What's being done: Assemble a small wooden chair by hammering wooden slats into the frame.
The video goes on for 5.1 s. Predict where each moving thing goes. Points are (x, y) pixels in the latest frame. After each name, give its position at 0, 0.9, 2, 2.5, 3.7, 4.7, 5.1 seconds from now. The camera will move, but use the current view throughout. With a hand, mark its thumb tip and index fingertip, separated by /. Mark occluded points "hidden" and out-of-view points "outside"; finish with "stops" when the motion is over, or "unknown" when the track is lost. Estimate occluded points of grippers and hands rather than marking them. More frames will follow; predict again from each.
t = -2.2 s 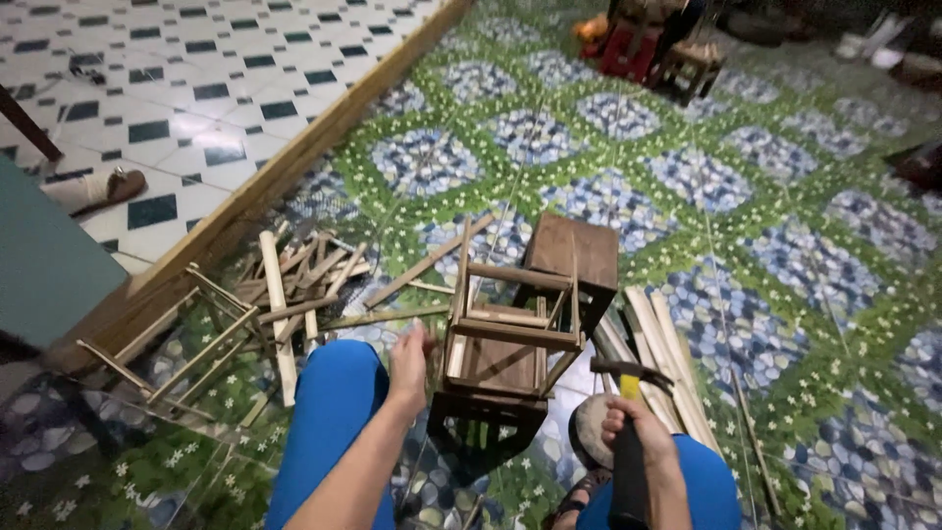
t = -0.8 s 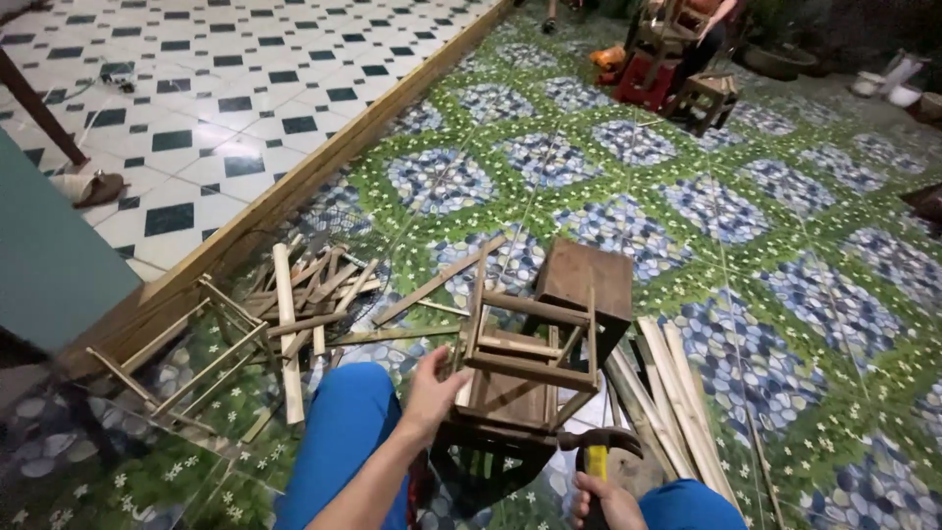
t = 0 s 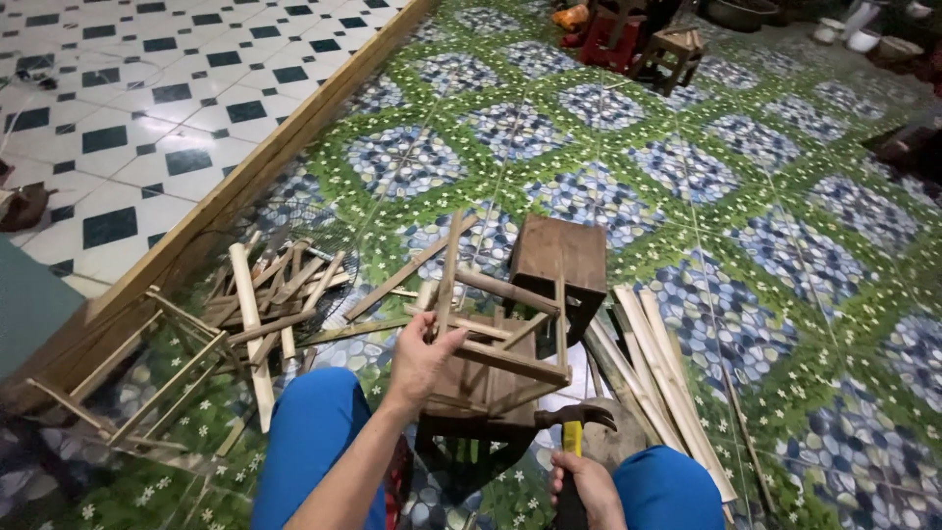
small wooden chair frame: (493, 336) (479, 342) (491, 350) (490, 351) (475, 347) stops
claw hammer with yellow and black handle: (571, 456) (613, 473) (634, 436) (610, 420) (603, 425) (574, 355) (576, 358)
left hand: (463, 329)/(455, 325) (551, 358)/(546, 353) (439, 344)/(435, 356) (436, 346)/(433, 354) (411, 337)/(416, 337) (411, 342)/(415, 348) (411, 346)/(414, 354)
right hand: (553, 449)/(558, 468) (596, 456)/(601, 475) (611, 441)/(616, 459) (595, 433)/(594, 442) (586, 433)/(590, 443) (561, 361)/(563, 364) (563, 369)/(567, 381)

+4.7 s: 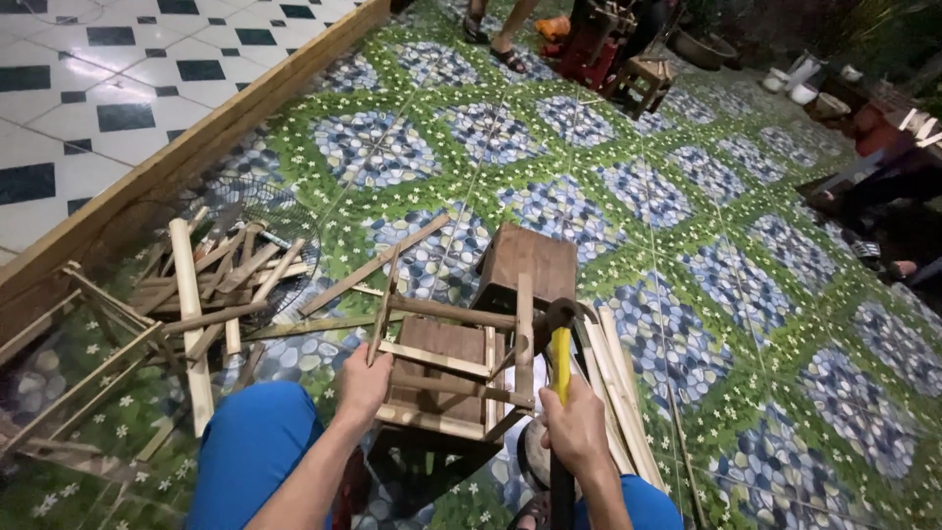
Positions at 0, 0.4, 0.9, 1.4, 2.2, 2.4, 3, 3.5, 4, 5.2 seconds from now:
claw hammer with yellow and black handle: (561, 383) (561, 386) (582, 439) (570, 448) (566, 448) (566, 448) (565, 449) (567, 449) (569, 450) (596, 422)
right hand: (548, 388)/(548, 391) (548, 395)/(552, 409) (565, 429)/(571, 439) (556, 436)/(554, 447) (552, 435)/(552, 447) (552, 434)/(557, 448) (552, 434)/(554, 447) (555, 436)/(555, 449) (552, 432)/(563, 454) (576, 421)/(577, 434)

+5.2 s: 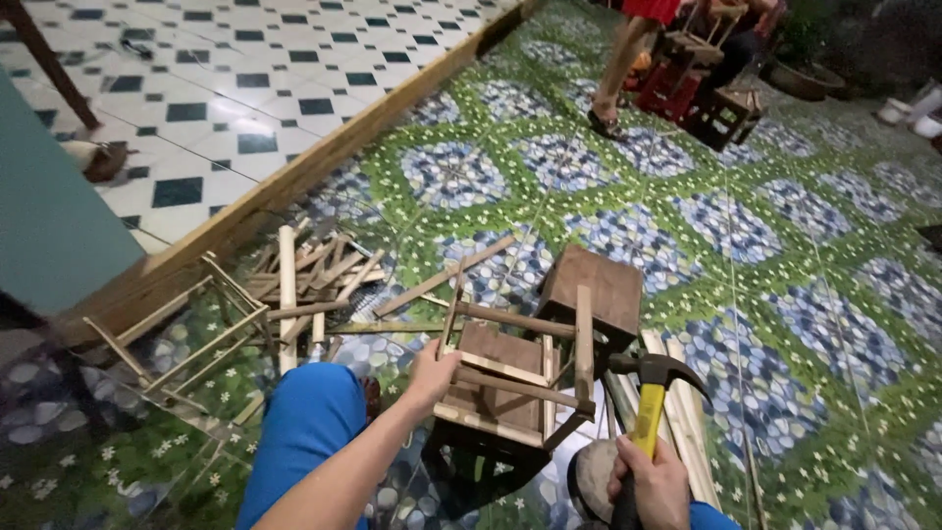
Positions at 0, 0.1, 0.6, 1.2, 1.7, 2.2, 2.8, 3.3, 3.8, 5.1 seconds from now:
small wooden chair frame: (515, 371) (517, 372) (518, 365) (551, 373) (546, 367) (520, 359) (517, 358) (521, 356) (520, 356) (507, 356)
claw hammer with yellow and black handle: (643, 439) (642, 437) (619, 400) (646, 423) (640, 410) (609, 393) (608, 397) (636, 386) (630, 380) (622, 450)
left hand: (457, 352)/(457, 356) (458, 357)/(443, 364) (460, 360)/(459, 359) (519, 370)/(484, 330) (491, 340)/(492, 341) (464, 346)/(462, 356) (464, 355)/(453, 327) (465, 353)/(458, 333) (465, 353)/(460, 334) (453, 348)/(448, 337)
right hand: (622, 435)/(623, 449) (620, 435)/(621, 441) (604, 392)/(602, 396) (631, 410)/(629, 409) (622, 402)/(621, 399) (592, 385)/(593, 379) (593, 385)/(597, 384) (623, 379)/(622, 385) (616, 384)/(615, 392) (607, 465)/(610, 456)

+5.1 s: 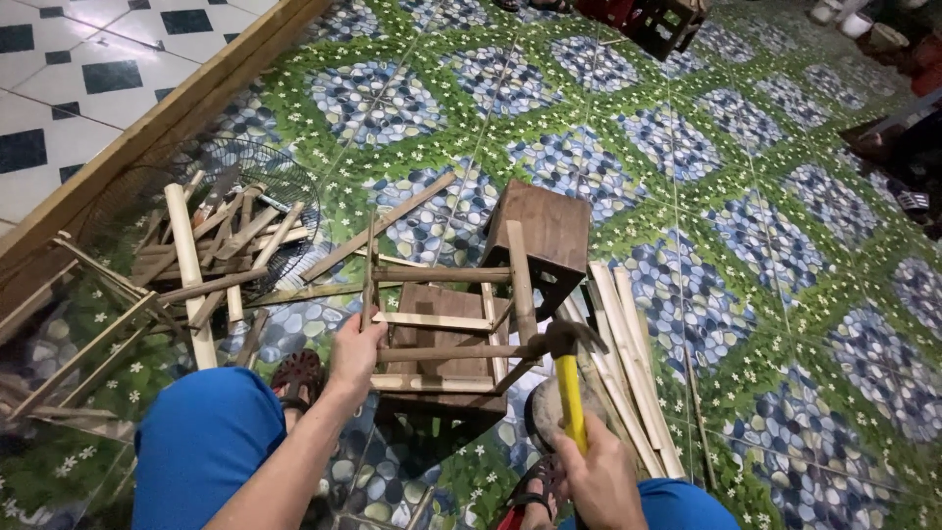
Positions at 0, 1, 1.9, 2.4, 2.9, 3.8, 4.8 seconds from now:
small wooden chair frame: (446, 324) (447, 322) (439, 310) (425, 288) (482, 293) (476, 310) (474, 311)
claw hammer with yellow and black handle: (573, 415) (601, 406) (555, 358) (548, 372) (596, 372) (587, 355) (567, 338)
left hand: (381, 325)/(376, 310) (384, 318)/(379, 314) (377, 299)/(382, 318) (521, 343)/(501, 288) (525, 318)/(522, 294) (410, 291)/(427, 297) (414, 294)/(427, 306)
right hand: (558, 435)/(561, 421) (583, 421)/(577, 419) (529, 349)/(538, 350) (528, 368)/(534, 361) (574, 360)/(577, 359) (561, 346)/(564, 345) (544, 322)/(543, 319)

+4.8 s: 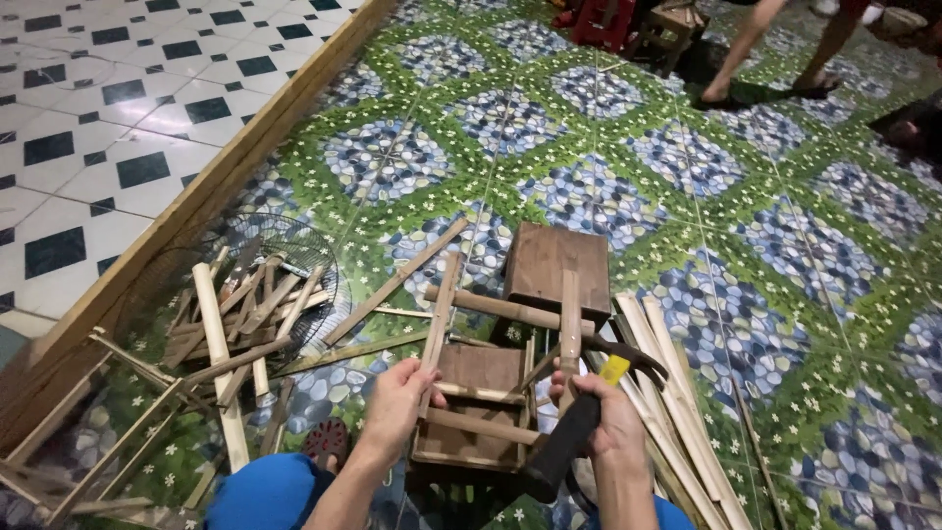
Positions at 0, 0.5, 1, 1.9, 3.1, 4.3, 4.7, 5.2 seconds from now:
small wooden chair frame: (495, 375) (498, 379) (503, 373) (501, 373) (483, 354) (487, 371) (480, 374) (471, 371)
claw hammer with yellow and black handle: (598, 395) (647, 401) (668, 495) (645, 499) (615, 443) (631, 442) (626, 442) (620, 445)
left hand: (429, 367)/(444, 378) (435, 366)/(448, 361) (440, 361)/(449, 375) (440, 356)/(453, 369) (443, 340)/(443, 339) (426, 359)/(439, 371) (418, 364)/(428, 368) (408, 357)/(418, 362)
right hand: (571, 380)/(569, 374) (619, 387)/(630, 385) (651, 514)/(645, 485) outside/(637, 511) (590, 437)/(600, 446) (606, 436)/(621, 448) (594, 442)/(614, 470) (595, 443)/(608, 455)

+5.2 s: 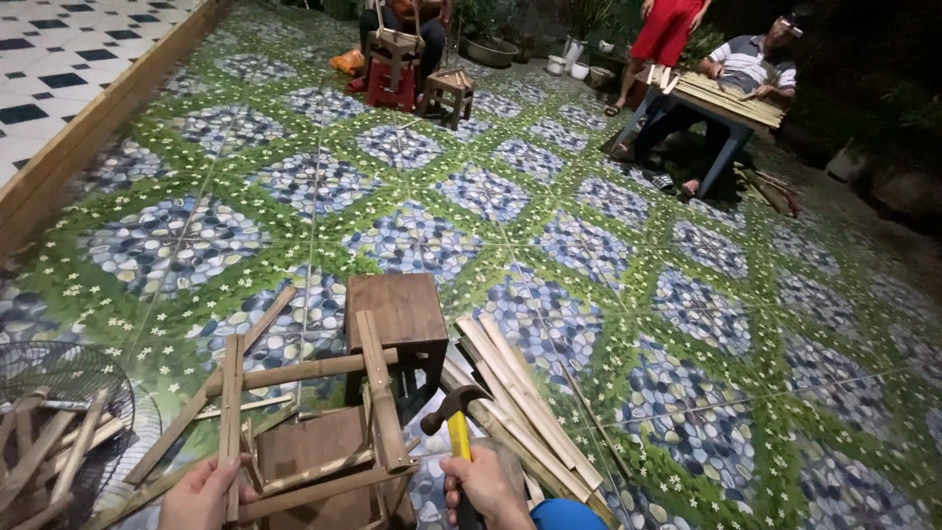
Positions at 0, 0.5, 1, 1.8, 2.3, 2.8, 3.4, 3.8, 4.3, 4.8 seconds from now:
claw hammer with yellow and black handle: (462, 453) (450, 457) (445, 456) (441, 457) (439, 458) (439, 458) (439, 459) (437, 460) (442, 459) (463, 412)
right hand: (441, 461)/(454, 467) (429, 465)/(440, 470) (426, 470)/(430, 468) (422, 471)/(429, 472) (421, 471)/(426, 473) (418, 476)/(428, 476) (419, 474)/(426, 478) (421, 477)/(424, 479) (422, 482)/(432, 493) (449, 423)/(449, 436)

